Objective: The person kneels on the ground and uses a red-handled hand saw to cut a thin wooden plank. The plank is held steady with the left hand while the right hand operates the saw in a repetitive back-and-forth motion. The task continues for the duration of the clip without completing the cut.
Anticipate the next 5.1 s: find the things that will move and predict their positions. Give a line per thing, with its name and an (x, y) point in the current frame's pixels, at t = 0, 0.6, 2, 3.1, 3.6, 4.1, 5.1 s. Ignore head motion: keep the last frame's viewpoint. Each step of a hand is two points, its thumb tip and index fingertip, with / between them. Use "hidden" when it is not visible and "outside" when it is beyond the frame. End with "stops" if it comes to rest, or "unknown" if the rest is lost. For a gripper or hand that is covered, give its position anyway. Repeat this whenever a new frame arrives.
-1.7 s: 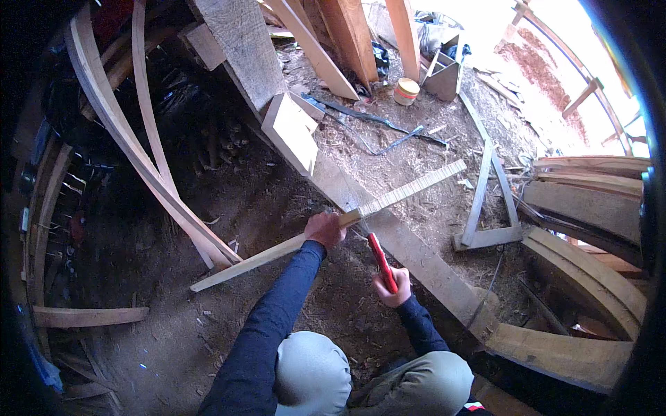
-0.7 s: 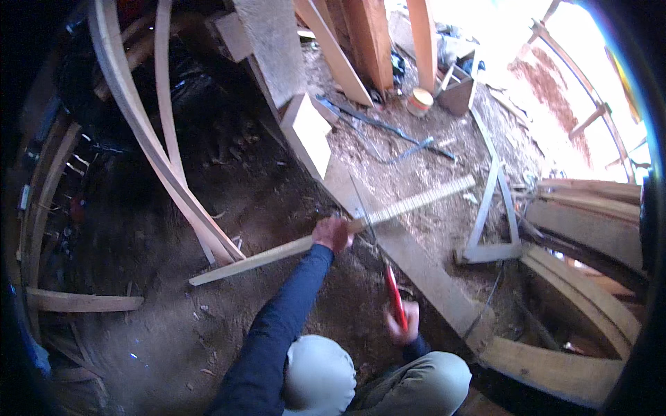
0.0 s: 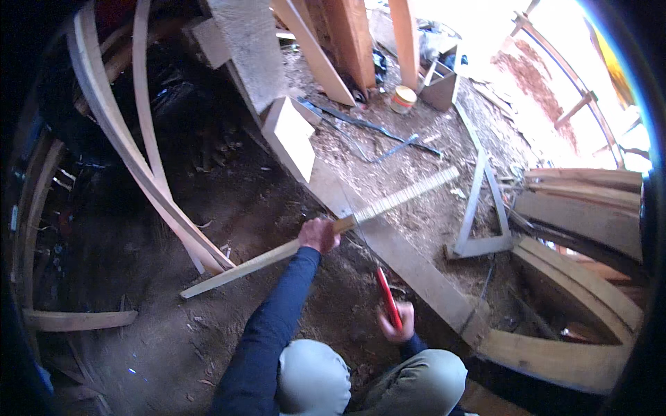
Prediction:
red-handled hand saw: (378, 267) (375, 267) (369, 249) (373, 260) (363, 241) (372, 259) (369, 252)
right hand: (378, 310)/(389, 318) (374, 309)/(382, 315) (374, 302)/(383, 305) (374, 305)/(384, 313) (368, 290)/(378, 296) (373, 304)/(384, 310) (372, 303)/(381, 307)

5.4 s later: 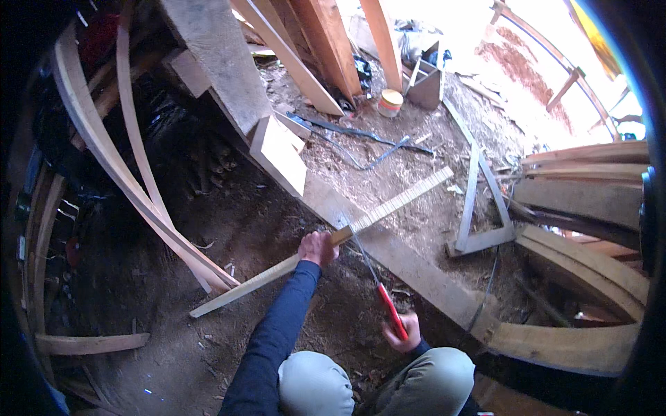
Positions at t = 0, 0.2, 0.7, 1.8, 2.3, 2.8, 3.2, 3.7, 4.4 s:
red-handled hand saw: (378, 283) (363, 256) (375, 281) (370, 267) (382, 287) (367, 259) (366, 258) (359, 252) (363, 253)
right hand: (384, 323)/(393, 329) (370, 302)/(381, 306) (380, 321)/(389, 325) (379, 315)/(384, 316) (386, 327)/(393, 331) (374, 309)/(384, 312) (375, 307)/(387, 312) (372, 303)/(378, 305) (371, 307)/(381, 308)

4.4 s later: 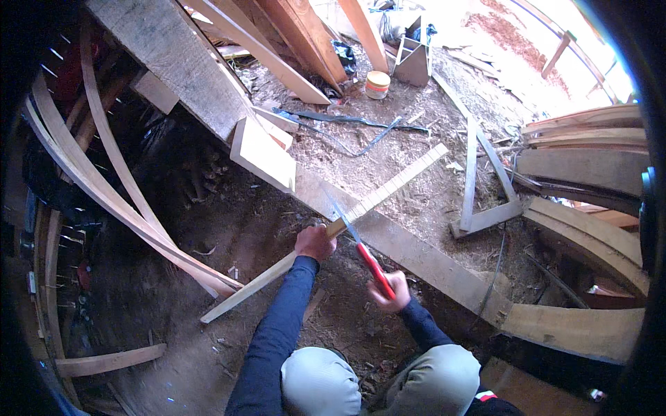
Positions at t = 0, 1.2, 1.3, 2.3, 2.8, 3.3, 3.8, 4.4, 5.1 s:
red-handled hand saw: (359, 243) (351, 241) (362, 253) (374, 264) (360, 249) (356, 245) (376, 271) (364, 246) (368, 271)
right hand: (373, 298)/(383, 298) (370, 294)/(378, 294) (376, 303)/(385, 305) (382, 312)/(394, 315) (375, 300)/(384, 302) (372, 296)/(379, 297) (385, 313)/(393, 314) (378, 301)/(386, 301) (379, 318)/(386, 317)

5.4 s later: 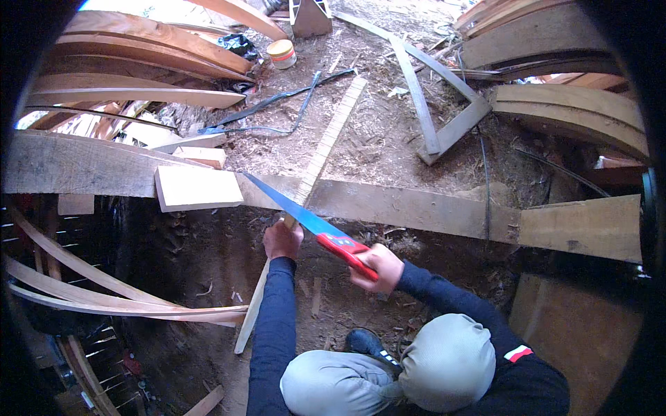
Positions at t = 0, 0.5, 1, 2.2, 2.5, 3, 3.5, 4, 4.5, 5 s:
red-handled hand saw: (321, 231) (341, 242) (336, 237) (414, 231) (419, 227) (415, 227) (335, 236) (335, 232) (348, 238) (342, 235)
right hand: (358, 280)/(365, 274) (370, 289)/(378, 283) (368, 285)/(376, 280) (424, 296)/(439, 297) (421, 289)/(437, 288) (433, 282)/(448, 273) (368, 273)/(376, 266) (363, 273)/(375, 269) (373, 271)/(377, 270) (370, 279)/(378, 275)

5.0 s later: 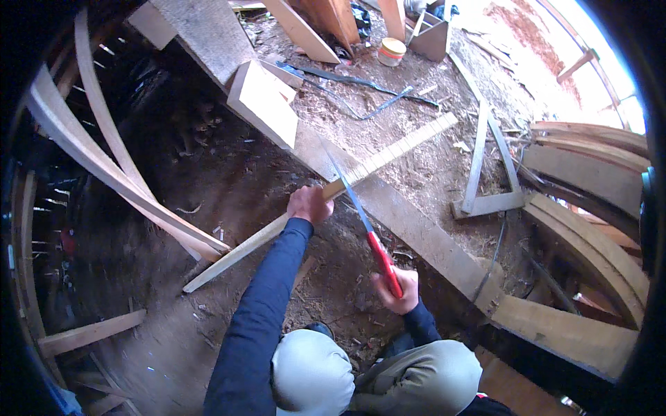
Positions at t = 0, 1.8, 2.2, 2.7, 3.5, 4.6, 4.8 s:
red-handled hand saw: (370, 232) (368, 241) (382, 250) (377, 250) (383, 255) (377, 211) (362, 206)
left hand: (329, 202)/(319, 200) (321, 189)/(317, 200) (322, 193)/(317, 201) (323, 190)/(319, 201) stops
right hand: (374, 284)/(383, 283) (381, 288)/(386, 287) (401, 289)/(400, 297) (378, 300)/(392, 296) (391, 298)/(393, 294) (390, 255)/(391, 255) (379, 248)/(380, 250)

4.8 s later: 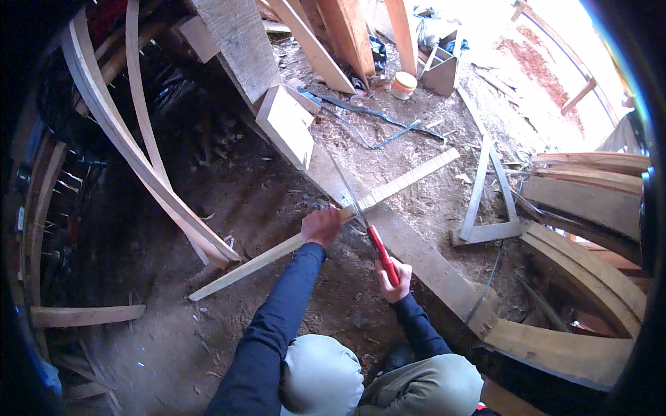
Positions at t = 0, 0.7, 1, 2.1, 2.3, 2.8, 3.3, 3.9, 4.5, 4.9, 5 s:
red-handled hand saw: (369, 227) (377, 247) (373, 244) (396, 255) (377, 230) (367, 221) (369, 219) (373, 222) (377, 214) (373, 209) (374, 209)
right hand: (382, 266)/(383, 268) (383, 284)/(384, 283) (382, 289)/(384, 288) (406, 303)/(407, 300) (392, 270)/(391, 270) (379, 259)/(381, 262) (383, 258)/(383, 257) (388, 256)/(386, 256) (405, 238)/(399, 246) (404, 237)/(401, 248) (407, 233)/(403, 249)

